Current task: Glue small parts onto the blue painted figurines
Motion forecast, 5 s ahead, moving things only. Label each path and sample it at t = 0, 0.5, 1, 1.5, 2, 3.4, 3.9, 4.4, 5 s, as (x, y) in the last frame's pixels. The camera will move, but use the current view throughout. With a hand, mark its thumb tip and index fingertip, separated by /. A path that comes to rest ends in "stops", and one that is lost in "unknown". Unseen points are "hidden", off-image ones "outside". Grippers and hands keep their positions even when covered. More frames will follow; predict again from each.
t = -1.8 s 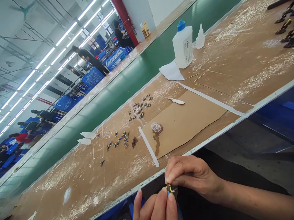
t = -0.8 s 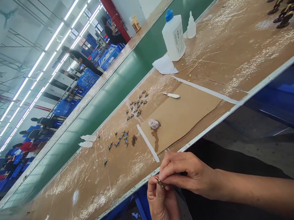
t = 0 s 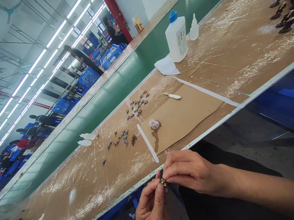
blue painted figurine: (163, 182) (167, 184) (168, 183) (164, 180) (165, 182) (177, 189) (178, 191) (163, 180) (166, 184)
left hand: (162, 185)/(157, 182) (164, 189)/(169, 190) (168, 189)/(172, 190) (164, 184)/(164, 182) (165, 186)/(161, 183) unknown
right hand: (169, 180)/(164, 181) (171, 178)/(170, 182) (173, 178)/(172, 183) (169, 174)/(167, 178) (170, 178)/(170, 180) (179, 180)/(176, 185) (179, 183)/(176, 186) (170, 174)/(165, 177) (171, 183)/(165, 184)

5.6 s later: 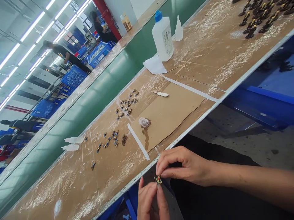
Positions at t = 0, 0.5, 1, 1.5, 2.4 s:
blue painted figurine: (158, 180) (161, 182) (125, 134) (111, 117) (111, 116)
right hand: (163, 176)/(158, 177) (165, 177)/(160, 177) (161, 160)/(155, 160) (166, 112)/(164, 114) (166, 114)/(166, 114)

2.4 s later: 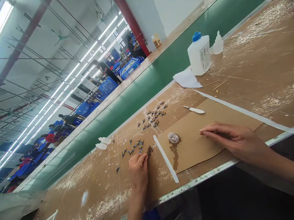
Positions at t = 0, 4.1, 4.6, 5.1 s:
blue painted figurine: (125, 150) (125, 150) (128, 153) (131, 157)
small brown part: (148, 155) hidden (157, 167) (157, 167)

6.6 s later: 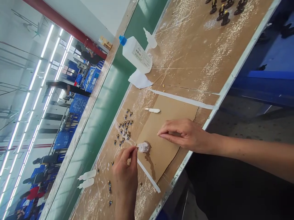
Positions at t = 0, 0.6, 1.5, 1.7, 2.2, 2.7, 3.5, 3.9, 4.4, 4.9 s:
blue painted figurine: (137, 148) (138, 148) (139, 191) (140, 189) (141, 188) (141, 188) (139, 185) stops
left hand: (136, 150)/(137, 148) (138, 147)/(139, 147) (138, 195)/(136, 195) (139, 193)/(138, 194) (138, 193)/(137, 194) (138, 192)/(137, 193) (139, 189)/(137, 191) (140, 188)/(138, 191) (139, 187)/(138, 190) (141, 184)/(140, 188)
right hand: (162, 136)/(159, 138) (163, 135)/(160, 137) (159, 193)/(156, 197) (157, 202)/(156, 205) (150, 199)/(145, 193) (152, 200)/(150, 198) (154, 202)/(156, 200) (154, 205)/(157, 201) (154, 203)/(158, 202) (155, 202)/(158, 201)

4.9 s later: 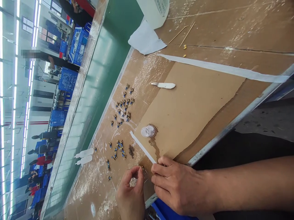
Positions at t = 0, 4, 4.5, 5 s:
blue painted figurine: (142, 168) outside outside outside
small brown part: (143, 167) outside outside outside
right hand: (160, 189)/(163, 187) outside outside outside

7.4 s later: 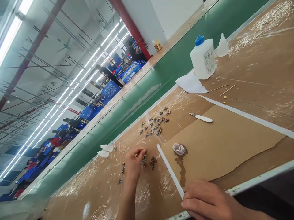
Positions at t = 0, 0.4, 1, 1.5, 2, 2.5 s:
small brown part: hidden (153, 167) (154, 172) (156, 176) stops
left hand: (144, 149)/(145, 151) (151, 172)/(153, 170) (153, 180)/(158, 179) (151, 182)/(156, 176) (151, 188)/(154, 178) (154, 192)/(157, 180)

